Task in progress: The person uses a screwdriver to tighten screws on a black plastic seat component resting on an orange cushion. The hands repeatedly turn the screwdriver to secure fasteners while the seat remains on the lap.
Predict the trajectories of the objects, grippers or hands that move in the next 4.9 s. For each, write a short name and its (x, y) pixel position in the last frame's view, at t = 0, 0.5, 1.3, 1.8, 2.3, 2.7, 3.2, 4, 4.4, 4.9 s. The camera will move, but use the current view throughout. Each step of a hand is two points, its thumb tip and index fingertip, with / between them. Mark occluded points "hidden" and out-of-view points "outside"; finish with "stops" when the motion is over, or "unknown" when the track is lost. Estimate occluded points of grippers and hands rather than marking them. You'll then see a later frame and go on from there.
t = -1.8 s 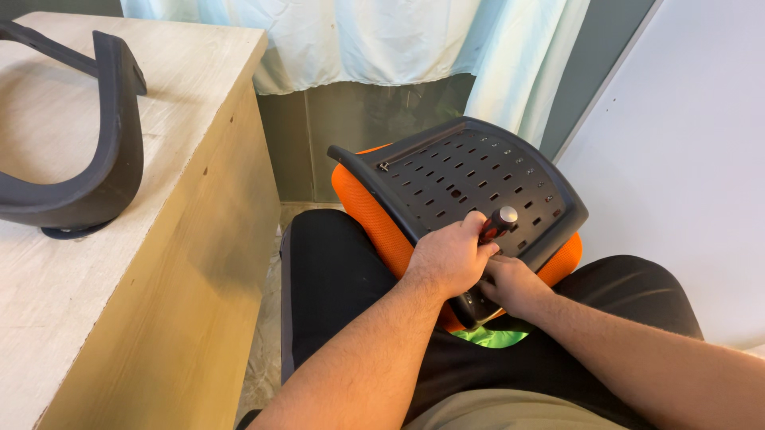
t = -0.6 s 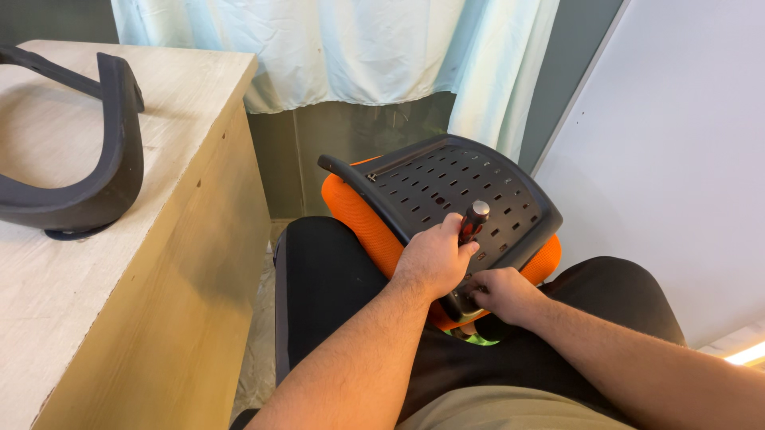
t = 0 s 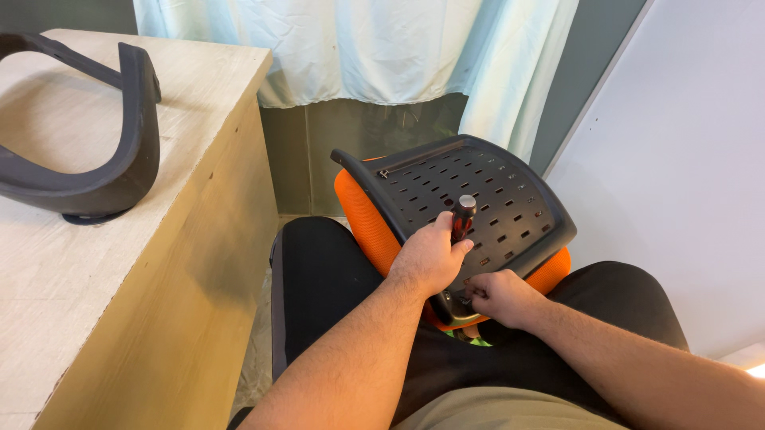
red and black screwdriver: (460, 225) (461, 224) (468, 228) (473, 231) (477, 233) (475, 235) (479, 237) (502, 249) (526, 253) (518, 252)
left hand: (470, 242)/(453, 231) (471, 246)/(455, 233) (476, 249)/(459, 239) (476, 251)/(460, 240) (479, 254)/(461, 244) (477, 255)/(460, 244) (479, 256)/(463, 244) (478, 272)/(462, 271) (450, 280)/(454, 280) (454, 290)/(473, 293)
right hand: (477, 301)/(471, 295) (475, 301)/(466, 298) (475, 302)/(476, 300) (476, 302)/(472, 297) (471, 300)/(475, 304) (466, 295)/(470, 301) (469, 294)/(472, 291) (511, 238)/(506, 229) (549, 235)/(550, 230) (527, 246)/(535, 228)

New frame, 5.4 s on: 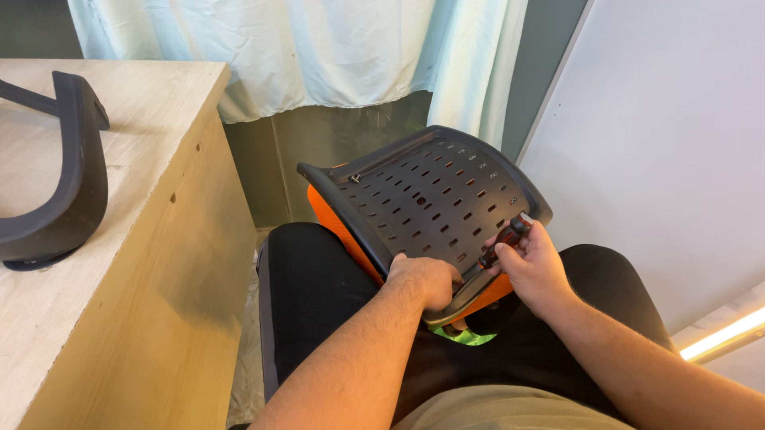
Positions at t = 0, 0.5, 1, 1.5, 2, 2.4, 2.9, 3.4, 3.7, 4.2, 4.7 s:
red and black screwdriver: (495, 251) (494, 249) (490, 251) (481, 241) (479, 238) (481, 239) (482, 240) (479, 242) (470, 234) (462, 232) (453, 228)
left hand: (434, 292)/(462, 287) (436, 290)/(453, 290) (433, 288)/(451, 291) (481, 271)/(465, 260) (480, 262)/(473, 255) (474, 260)/(471, 250) (477, 266)/(467, 249) (480, 272)/(468, 252) (468, 260)/(466, 248) (467, 254)/(459, 239) (461, 254)/(456, 244)
right hand: (500, 245)/(503, 228) (501, 241)/(505, 228) (495, 245)/(501, 228) (477, 239)/(486, 210) (497, 212)/(479, 193) (502, 211)/(484, 198) (493, 220)/(481, 207) (493, 218)/(487, 213) (477, 257)/(462, 245) (457, 304)/(462, 298) (450, 301)/(458, 296)

